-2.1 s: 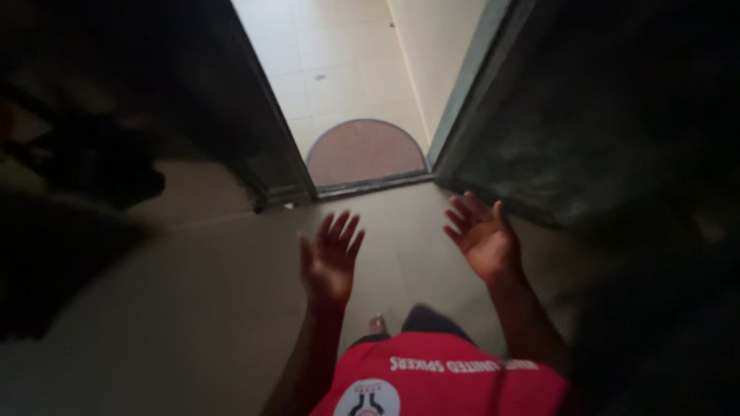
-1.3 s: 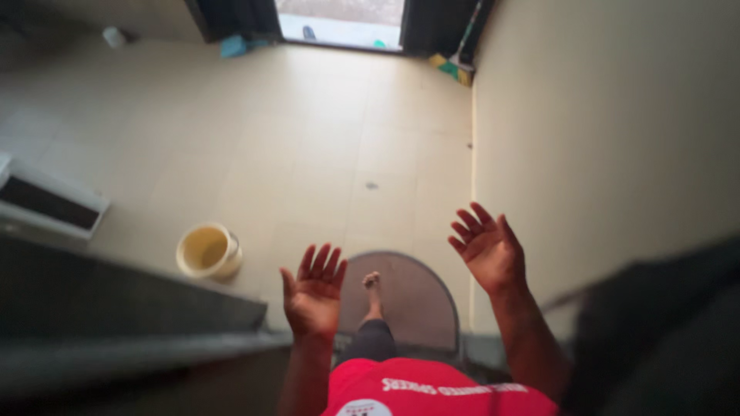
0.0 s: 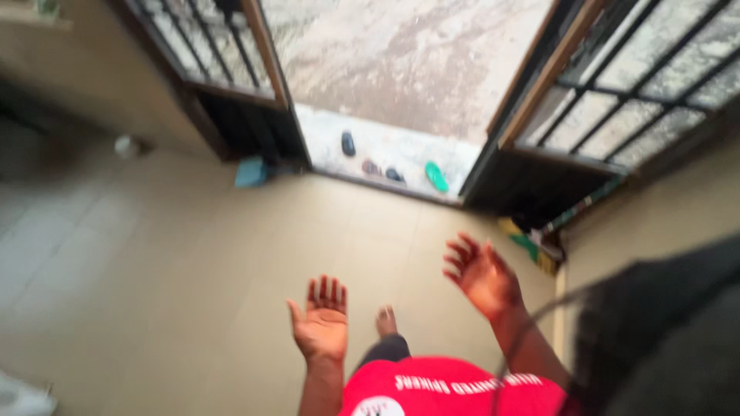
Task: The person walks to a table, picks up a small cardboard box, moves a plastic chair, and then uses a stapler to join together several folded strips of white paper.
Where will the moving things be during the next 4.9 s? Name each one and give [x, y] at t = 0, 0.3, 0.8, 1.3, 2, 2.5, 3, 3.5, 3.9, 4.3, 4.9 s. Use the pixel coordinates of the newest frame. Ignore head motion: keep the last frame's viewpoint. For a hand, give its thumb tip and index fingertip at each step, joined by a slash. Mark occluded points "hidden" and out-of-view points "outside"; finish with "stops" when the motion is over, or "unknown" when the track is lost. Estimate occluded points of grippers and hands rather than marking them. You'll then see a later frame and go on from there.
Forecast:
left hand: [285, 294]/[313, 274] [332, 83]/[361, 75] [337, 27]/[356, 25] outside outside [323, 4]/outside [378, 24]/[362, 25] [369, 48]/[354, 45] [342, 38]/[333, 29] [324, 26]/[320, 19] outside
right hand: [492, 245]/[461, 236] [505, 123]/[479, 119] outside outside outside outside outside/[320, 3] outside/[322, 7] outside/[330, 1] outside/[317, 2] outside

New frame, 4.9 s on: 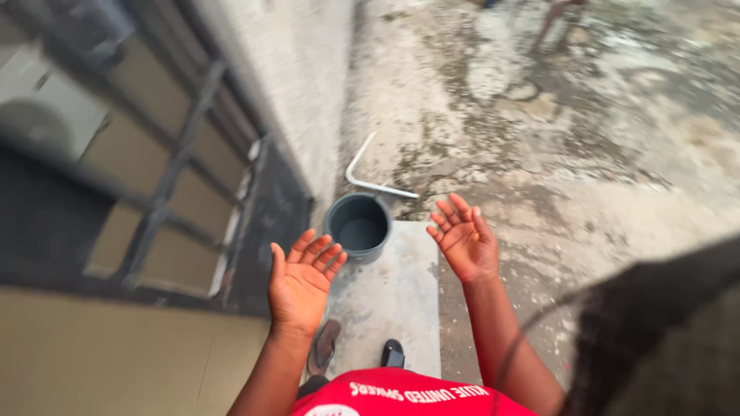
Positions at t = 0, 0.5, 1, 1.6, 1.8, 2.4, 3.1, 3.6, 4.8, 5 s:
left hand: [272, 247]/[312, 235] [452, 152]/[484, 162] [571, 61]/[598, 73] [598, 17]/[619, 18] [570, 2]/[585, 1] outside outside outside outside outside
right hand: [477, 209]/[453, 197] [611, 242]/[592, 222] [714, 162]/[695, 145] outside/[737, 5] outside outside outside outside outside outside

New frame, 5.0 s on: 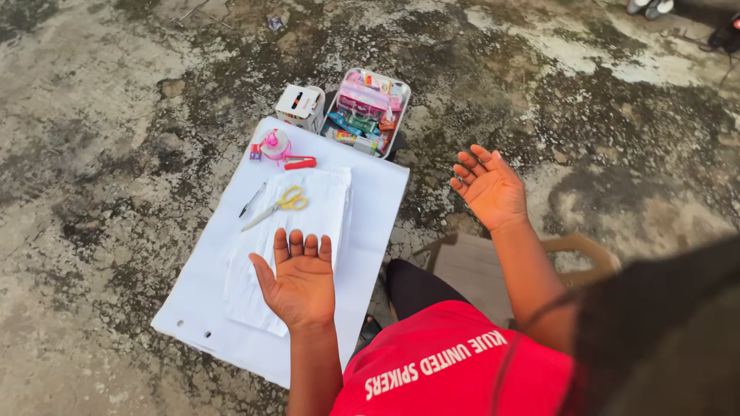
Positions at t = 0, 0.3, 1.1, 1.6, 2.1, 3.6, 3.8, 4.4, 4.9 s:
small white and green Dudu-Osun box: [365, 146] [365, 146] [365, 146] [365, 146] [365, 146] [362, 143] [362, 142] [365, 124] [347, 118]
left hand: [247, 257]/[280, 235] [243, 208]/[267, 187] [337, 142]/[351, 135] [331, 148]/[346, 142] [325, 148]/[340, 142] [320, 160]/[333, 154] [320, 163]/[332, 156] [328, 151]/[340, 145] [332, 131]/[329, 136]
right hand: [499, 153]/[477, 150] [443, 87]/[428, 91] [359, 107]/[358, 115] [362, 113]/[362, 121] [368, 120]/[366, 128] [361, 151]/[363, 129] [363, 149]/[362, 128] [366, 133]/[367, 103] [352, 121]/[335, 84]

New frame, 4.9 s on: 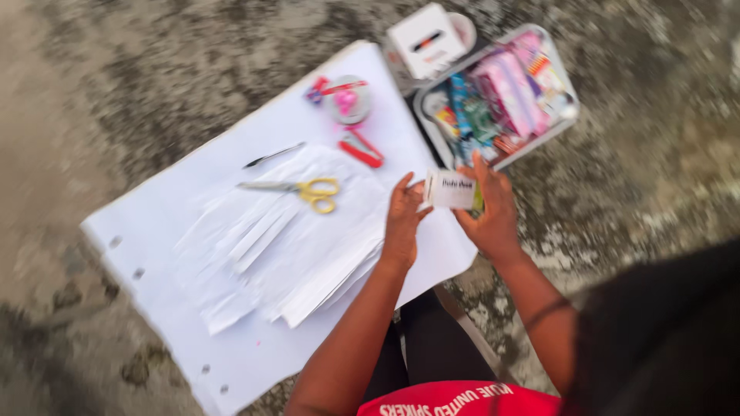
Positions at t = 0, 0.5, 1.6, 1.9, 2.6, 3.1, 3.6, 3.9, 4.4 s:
small white and green Dudu-Osun box: [452, 191] [329, 251] [313, 239] stops
left hand: [418, 190]/[412, 174] [313, 252]/[307, 235] [315, 251]/[292, 245] [302, 254]/[274, 248] [394, 231]/[408, 224] [309, 266]/[336, 237] [413, 369]/[409, 327] outside/[428, 405] outside
right hand: [454, 205]/[478, 152] [338, 252]/[335, 209] [320, 233]/[316, 214] [329, 226]/[329, 206] [457, 227]/[438, 217] [395, 210]/[372, 209] [415, 257]/[397, 266] [420, 353]/[409, 356] outside/[419, 414]

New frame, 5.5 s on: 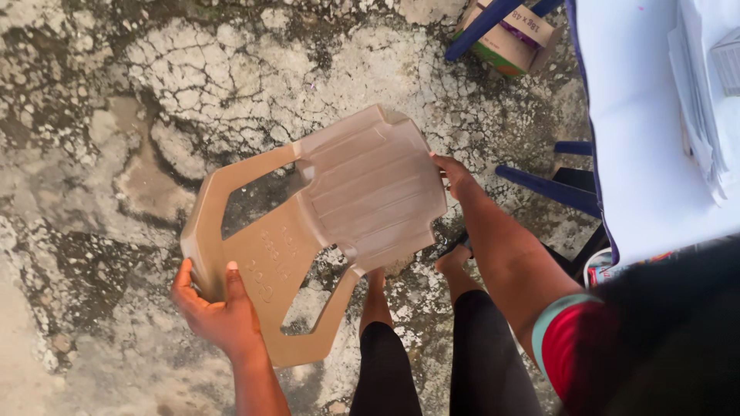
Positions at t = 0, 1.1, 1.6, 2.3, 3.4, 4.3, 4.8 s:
brown plastic chair: [310, 220] [410, 188] [467, 204] stops
left hand: [234, 266]/[187, 263] [395, 211]/[340, 176] outside/[727, 126] outside outside outside outside
right hand: [429, 151]/[426, 158] [525, 158]/[510, 149] outside outside outside outside outside

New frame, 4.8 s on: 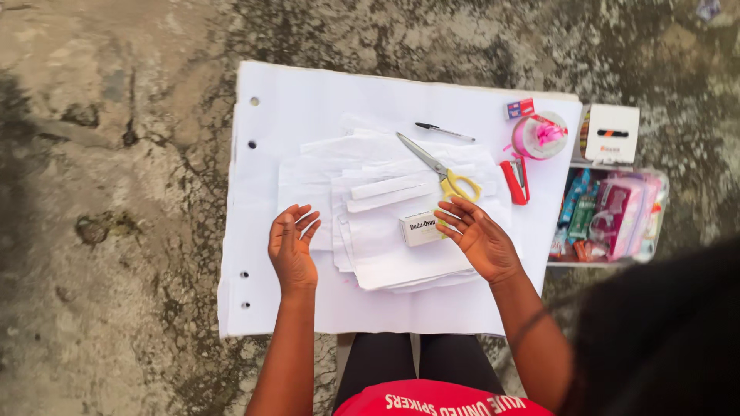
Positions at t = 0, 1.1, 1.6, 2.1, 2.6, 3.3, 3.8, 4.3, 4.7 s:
left hand: [287, 216]/[298, 209] [373, 217]/[369, 209] [377, 314]/[370, 301] [355, 292]/[351, 279] [345, 285]/[343, 271] [283, 275]/[254, 268] [382, 348]/[386, 328] [355, 321]/[368, 334] [363, 328]/[373, 306]
right hand: [479, 210]/[452, 199] [459, 221]/[449, 202] [474, 258]/[481, 242] [458, 265]/[464, 249] [457, 263]/[461, 249] [509, 276]/[548, 252] [504, 269]/[539, 251] stops

